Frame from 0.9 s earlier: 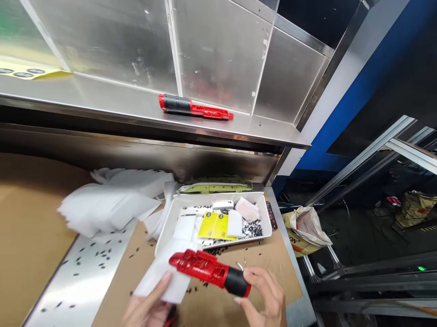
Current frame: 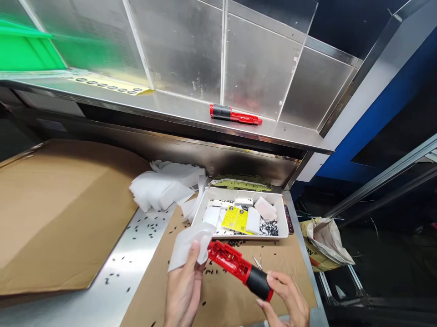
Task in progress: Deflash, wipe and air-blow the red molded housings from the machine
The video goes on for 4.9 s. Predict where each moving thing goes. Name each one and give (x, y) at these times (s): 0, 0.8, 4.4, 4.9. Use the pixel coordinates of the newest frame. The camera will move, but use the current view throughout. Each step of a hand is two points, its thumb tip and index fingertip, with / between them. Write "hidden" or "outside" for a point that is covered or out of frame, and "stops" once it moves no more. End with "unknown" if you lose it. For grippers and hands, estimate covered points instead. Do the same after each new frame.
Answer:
white foam sleeve: (190, 245) (225, 249) hidden hidden
left hand: (200, 242)/(198, 233) (230, 260)/(230, 242) unknown
right hand: (265, 294)/(267, 279) (268, 290)/(273, 273) unknown

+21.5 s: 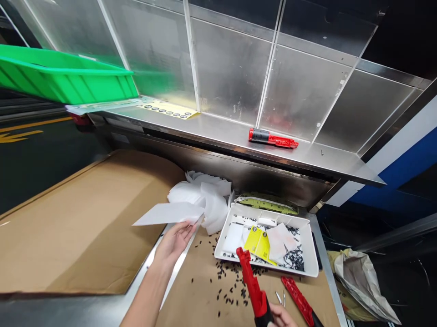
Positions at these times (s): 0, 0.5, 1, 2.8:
white foam sleeve: (171, 214) (231, 230) (245, 242) (257, 267)
left hand: (191, 218)/(188, 220) (230, 247)/(226, 248) (244, 256)/(241, 253) (272, 300)/(265, 307)

